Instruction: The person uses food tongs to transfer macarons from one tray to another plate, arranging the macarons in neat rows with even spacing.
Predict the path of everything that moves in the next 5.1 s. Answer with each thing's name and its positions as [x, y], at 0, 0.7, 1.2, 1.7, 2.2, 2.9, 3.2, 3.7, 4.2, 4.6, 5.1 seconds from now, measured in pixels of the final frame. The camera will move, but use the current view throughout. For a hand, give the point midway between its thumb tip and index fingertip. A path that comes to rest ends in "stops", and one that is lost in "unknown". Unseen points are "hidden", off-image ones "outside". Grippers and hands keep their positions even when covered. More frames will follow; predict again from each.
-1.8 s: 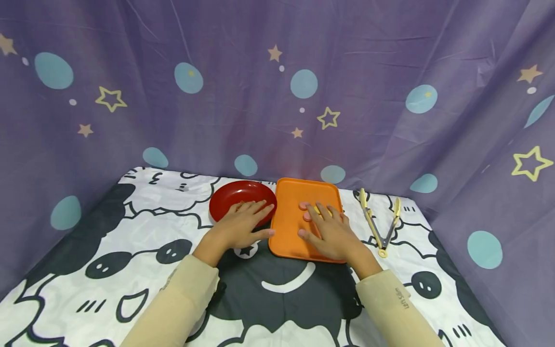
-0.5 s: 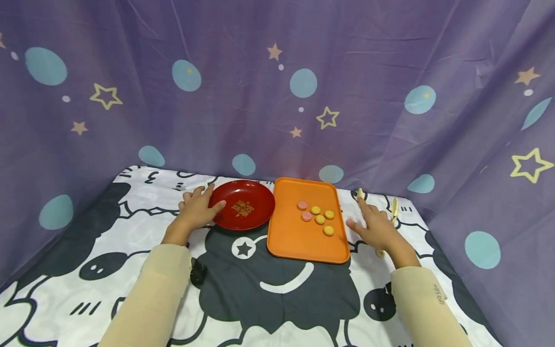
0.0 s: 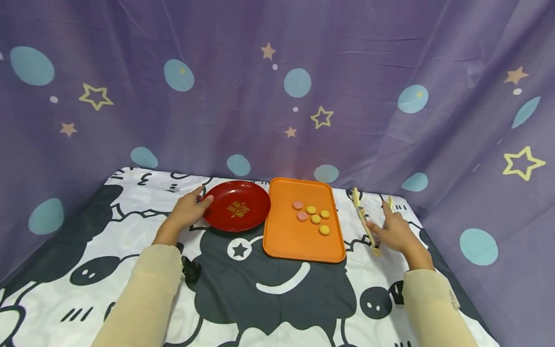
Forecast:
yellow-tipped metal food tongs: [374, 220] [374, 220] [373, 220] [373, 218] [374, 219] [377, 215] [378, 213] [373, 208] [363, 209] [358, 212] [355, 225]
left hand: [201, 191] [198, 198] stops
right hand: [369, 213] [380, 222] [374, 220] [374, 220] [372, 220] [374, 222] [375, 218] [372, 212] [361, 214] [356, 217] [355, 229]

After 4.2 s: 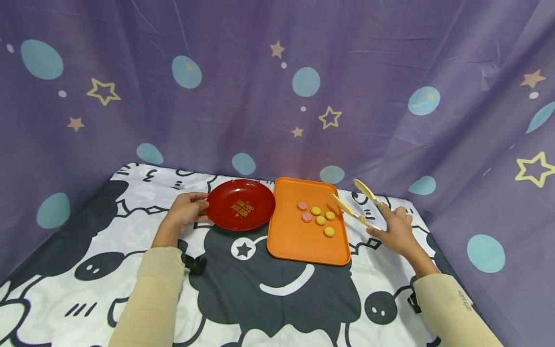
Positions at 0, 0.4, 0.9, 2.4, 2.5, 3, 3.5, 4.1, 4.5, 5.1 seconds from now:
yellow-tipped metal food tongs: [370, 212] [364, 215] [362, 228] [362, 243] [362, 243] [363, 243] [364, 243] [362, 230] [353, 223] [331, 212]
yellow macaron: [329, 231] [329, 231] [329, 231] [329, 231] [329, 231] [329, 232] [330, 231] [326, 221] [316, 215] [296, 205]
right hand: [367, 216] [362, 220] [361, 231] [369, 249] [369, 249] [369, 248] [370, 247] [367, 236] [355, 228] [333, 216]

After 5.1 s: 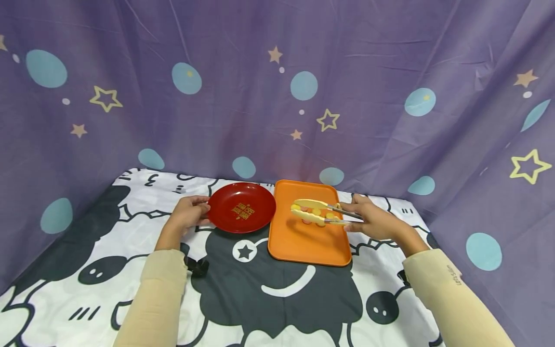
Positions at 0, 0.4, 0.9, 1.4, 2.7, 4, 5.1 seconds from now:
yellow-tipped metal food tongs: [330, 213] [313, 208] [291, 203] [283, 200] [281, 204] [310, 200] [344, 212]
yellow macaron: [296, 207] [280, 203] [259, 200] [253, 196] [254, 202] stops
right hand: [333, 217] [316, 211] [292, 206] [283, 203] [280, 207] [308, 203] [349, 218]

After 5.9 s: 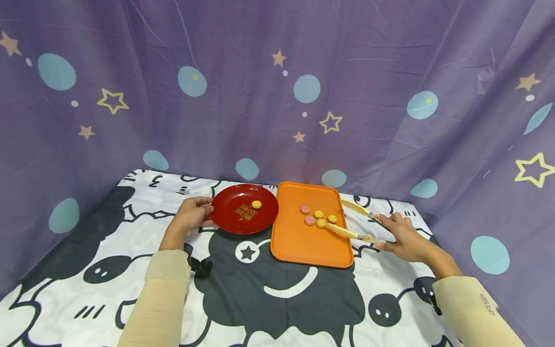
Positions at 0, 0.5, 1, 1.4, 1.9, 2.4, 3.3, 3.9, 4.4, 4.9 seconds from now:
yellow-tipped metal food tongs: [365, 227] [364, 229] [365, 228] [364, 229] [365, 227] [362, 222] [338, 212] [310, 205] [293, 205] [283, 206]
yellow macaron: [332, 219] [332, 219] [332, 219] [333, 219] [334, 217] [330, 212] [305, 203] [278, 198] [262, 201] [252, 203]
right hand: [369, 231] [366, 233] [367, 233] [367, 233] [369, 230] [365, 226] [339, 216] [312, 208] [293, 209] [282, 210]

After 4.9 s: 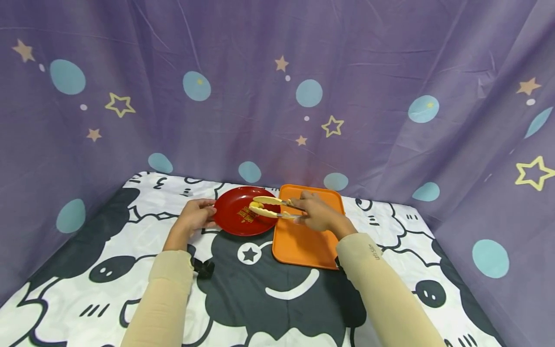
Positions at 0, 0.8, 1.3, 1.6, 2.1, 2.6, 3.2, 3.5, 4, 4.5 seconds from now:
yellow-tipped metal food tongs: [284, 208] [279, 208] [278, 208] [278, 207] [283, 204] [297, 203] [317, 212] [328, 219] [341, 229] [349, 234]
right hand: [284, 212] [275, 212] [274, 211] [275, 212] [280, 207] [297, 208] [320, 216] [331, 222] [344, 232] [352, 237]

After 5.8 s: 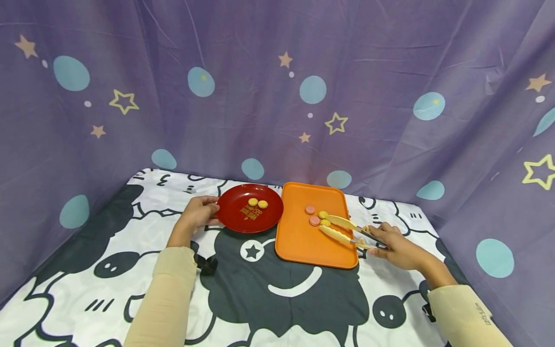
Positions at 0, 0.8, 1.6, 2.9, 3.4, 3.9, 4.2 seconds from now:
yellow-tipped metal food tongs: [358, 236] [359, 236] [359, 232] [339, 212] [322, 208] [308, 207] [299, 205]
yellow macaron: [325, 223] [325, 223] [326, 219] [306, 201] [290, 199] [276, 200] [267, 200]
right hand: [361, 240] [361, 240] [364, 236] [341, 217] [326, 211] [308, 212] [299, 210]

